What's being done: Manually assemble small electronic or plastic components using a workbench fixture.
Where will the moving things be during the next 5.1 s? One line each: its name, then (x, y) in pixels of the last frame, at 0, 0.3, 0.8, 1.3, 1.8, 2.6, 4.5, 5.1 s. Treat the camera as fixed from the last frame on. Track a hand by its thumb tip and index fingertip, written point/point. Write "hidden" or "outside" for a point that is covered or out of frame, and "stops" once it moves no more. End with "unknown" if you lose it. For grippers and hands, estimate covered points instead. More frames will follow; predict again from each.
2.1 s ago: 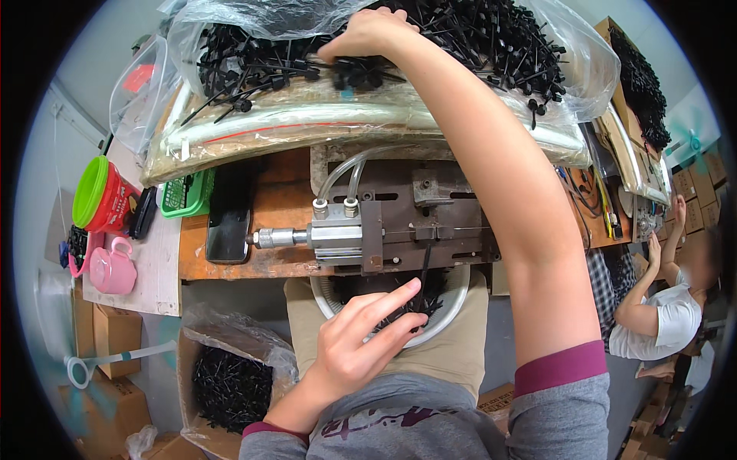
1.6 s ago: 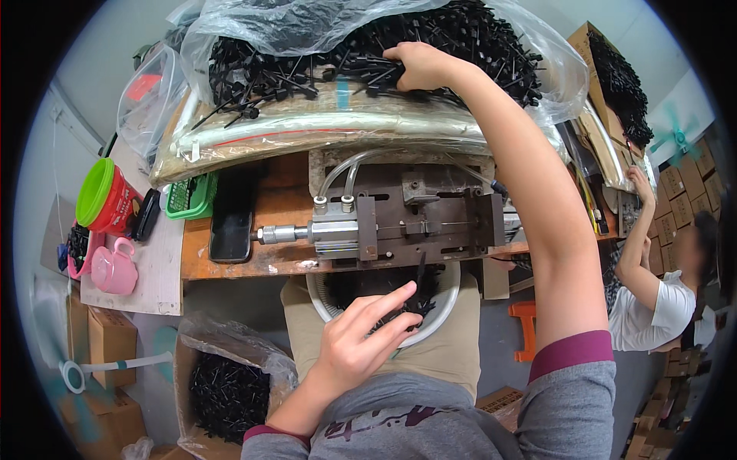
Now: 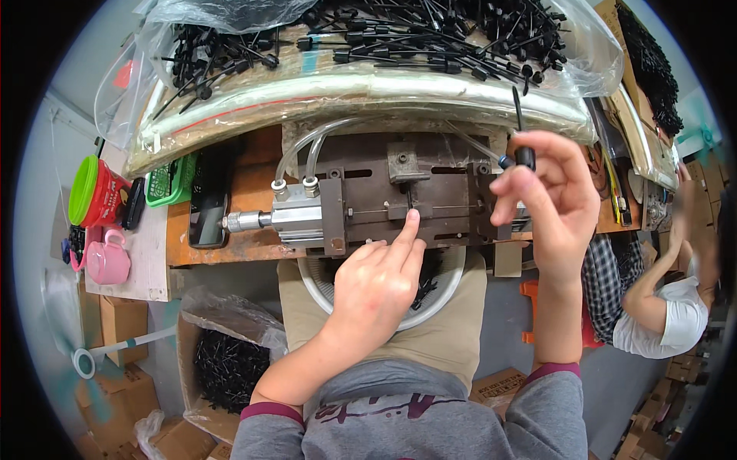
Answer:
black plastic pin: (412, 201) (410, 202) (413, 227) hidden hidden hidden hidden hidden
black plastic pin: (522, 136) (480, 206) (431, 233) (408, 201) hidden hidden hidden hidden
bunch of black plastic pins: hidden hidden hidden hidden hidden hidden outside (439, 212)
left hand: (410, 268)/(412, 249) (409, 268)/(413, 248) (405, 300)/(410, 280) (394, 335)/(402, 309) (364, 336)/(366, 324) (367, 327)/(372, 315) (398, 343)/(398, 300) (400, 255)/(395, 213)
right hand: (512, 172)/(514, 135) (463, 249)/(472, 212) (436, 277)/(440, 262) (417, 263)/(420, 256) (390, 340)/(384, 322) (355, 351)/(376, 339) (406, 10)/(411, 4) (400, 237)/(406, 244)

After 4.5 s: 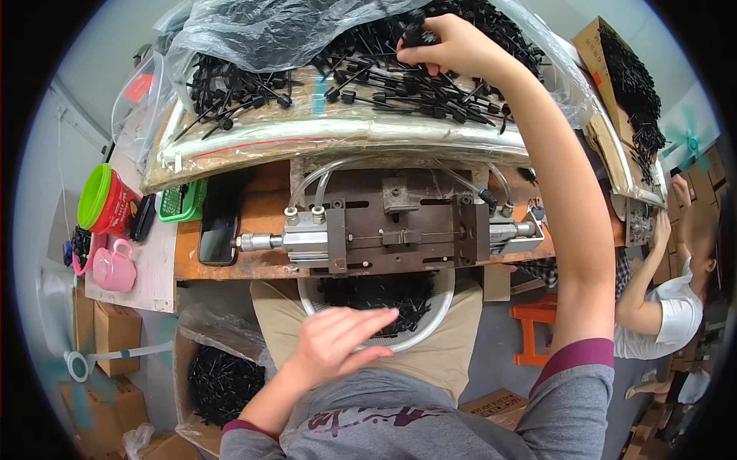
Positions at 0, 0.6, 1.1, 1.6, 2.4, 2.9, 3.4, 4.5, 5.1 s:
bunch of black plastic pins: (417, 33) (422, 236) (500, 250) (451, 274) (478, 268) (461, 253) (478, 265) hidden hidden
black plastic pin: hidden (385, 206) (400, 232) (399, 243) hidden hidden hidden hidden hidden
black plastic pin: hidden hidden hidden hidden hidden (414, 252) (400, 230) hidden hidden
black plastic pin: hidden hidden hidden hidden hidden hidden hidden (446, 259) (399, 227)
left hand: (390, 353)/(389, 313) (390, 272)/(386, 237) (400, 291)/(400, 276) (420, 301)/(418, 277) (398, 288)/(401, 270) (409, 308)/(412, 288) (400, 287)/(402, 270) (407, 279)/(406, 259) (349, 106)/(344, 94)
right hand: (397, 56)/(402, 49) (389, 256)/(395, 263) (463, 251)/(461, 242) (445, 284)/(441, 255) (462, 254)/(475, 251) (453, 253)/(449, 235) (461, 248)/(468, 241) (435, 282)/(444, 262) (405, 283)/(409, 273)

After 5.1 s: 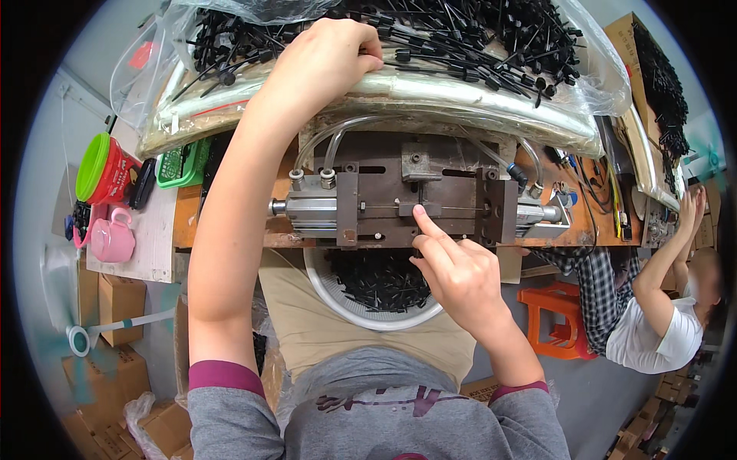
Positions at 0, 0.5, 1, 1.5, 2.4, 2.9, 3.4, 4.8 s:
black plastic pin: (419, 198) (423, 231) hidden hidden hidden hidden hidden hidden
black plastic pin: hidden hidden (441, 214) (420, 199) hidden hidden hidden hidden
black plastic pin: hidden hidden (412, 225) (381, 214) (421, 194) (424, 219) hidden hidden
left hand: (371, 62)/(366, 49) (415, 154)/(411, 149) (402, 277)/(413, 237) (395, 286)/(395, 253) (417, 262)/(420, 245) (433, 285)/(434, 260) (387, 63)/(365, 13) (420, 260)/(418, 243)
right hand: (420, 260)/(427, 250) (414, 252)/(439, 225) (433, 268)/(439, 248) (427, 268)/(425, 249) (438, 51)/(428, 26) (433, 13)/outside outside (507, 20)/(505, 14)

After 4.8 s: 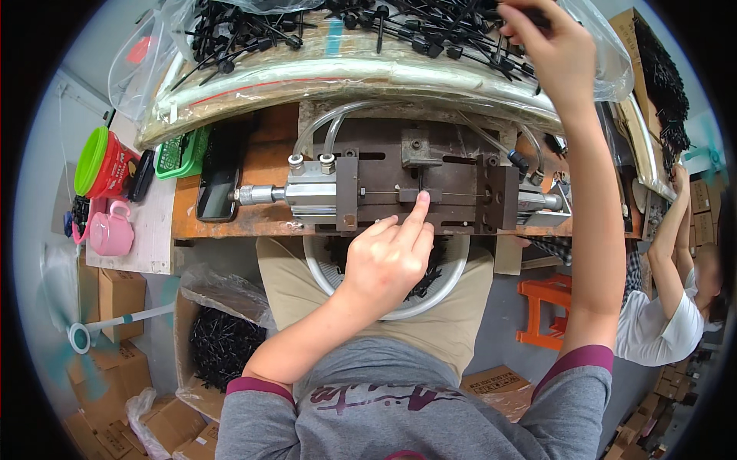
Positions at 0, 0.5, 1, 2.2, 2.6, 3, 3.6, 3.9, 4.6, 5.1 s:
black plastic pin: hidden (462, 161) (422, 191) hidden hidden hidden hidden hidden hidden hidden
black plastic pin: hidden hidden (529, 120) (423, 186) hidden hidden hidden hidden hidden hidden
black plastic pin: hidden hidden hidden (448, 48) (419, 192) (422, 183) hidden hidden hidden hidden
black plastic pin: hidden hidden hidden hidden hidden (497, 86) (498, 206) (496, 181) (419, 184) (420, 207)
left hand: (421, 247)/(420, 230) (444, 219)/(444, 154) (412, 252)/(419, 233) (455, 69)/(453, 48) (417, 260)/(420, 240) (418, 251)/(424, 229) (420, 262)/(425, 240) (418, 251)/(420, 231) (412, 23)/(395, 12) (421, 30)/(415, 20)
right hand: (509, 9)/(507, 3) (484, 125)/(465, 94) (530, 108)/(515, 85) (430, 243)/(434, 225) (493, 60)/(495, 36) (506, 91)/(498, 69) (474, 179)/(479, 138) (473, 193)/(497, 128) (424, 248)/(426, 236) (430, 225)/(446, 211)

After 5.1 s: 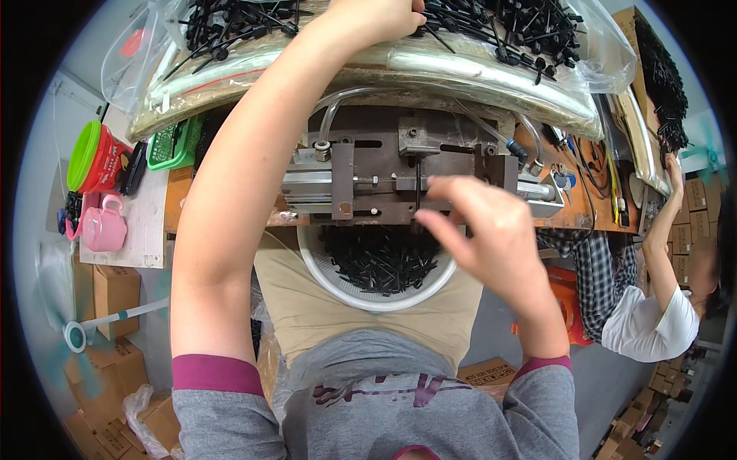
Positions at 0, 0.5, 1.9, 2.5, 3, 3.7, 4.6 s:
bunch of black plastic pins: hidden hidden (499, 120) (474, 159) hidden hidden hidden
black plastic pin: hidden hidden hidden hidden hidden (499, 164) (417, 173)
black plastic pin: hidden hidden hidden hidden (379, 129) (379, 129) (412, 85)
left hand: (418, 18)/(412, 9) (405, 34)/(398, 23) (431, 236)/(433, 195) (429, 237)/(447, 213) (418, 228)/(418, 203) (414, 238)/(418, 218) (391, 116)/(407, 95)
right hand: (427, 214)/(444, 200) (460, 24)/(452, 5) (473, 126)/(465, 127) (443, 180)/(439, 183) (543, 11)/(506, 4) (489, 199)/(504, 170) (421, 241)/(420, 224)

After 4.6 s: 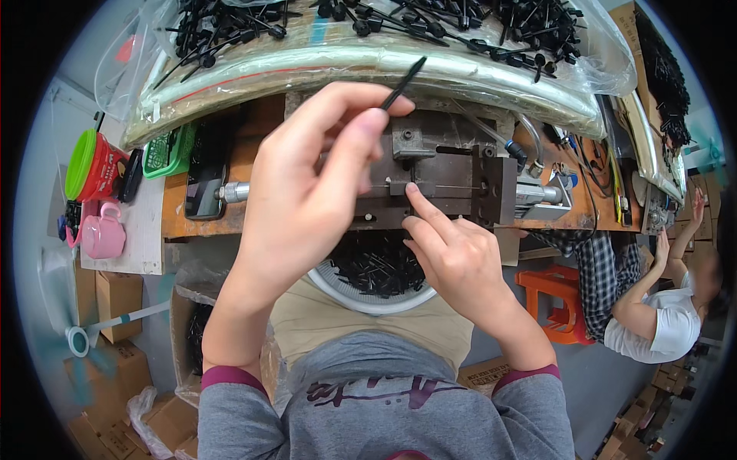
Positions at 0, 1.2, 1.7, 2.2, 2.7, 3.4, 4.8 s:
black plastic pin: (401, 87) (414, 172) hidden hidden hidden hidden hidden
black plastic pin: hidden hidden (378, 12) (411, 188) (415, 174) hidden hidden
bunch of black plastic pins: hidden (442, 26) (444, 27) (443, 7) (493, 50) (502, 177) (480, 218)
left hand: (378, 121)/(396, 98) (414, 249)/(414, 227) (410, 56)/(416, 39) (408, 260)/(408, 237) (414, 248)/(411, 229) (414, 261)/(417, 239) (418, 250)/(419, 224)
right hand: (418, 245)/(416, 228) (449, 23)/(469, 7) (460, 45)/(452, 27) (457, 30)/(449, 13) (511, 57)/(488, 31) (490, 171)/(485, 138) (473, 218)/(468, 188)

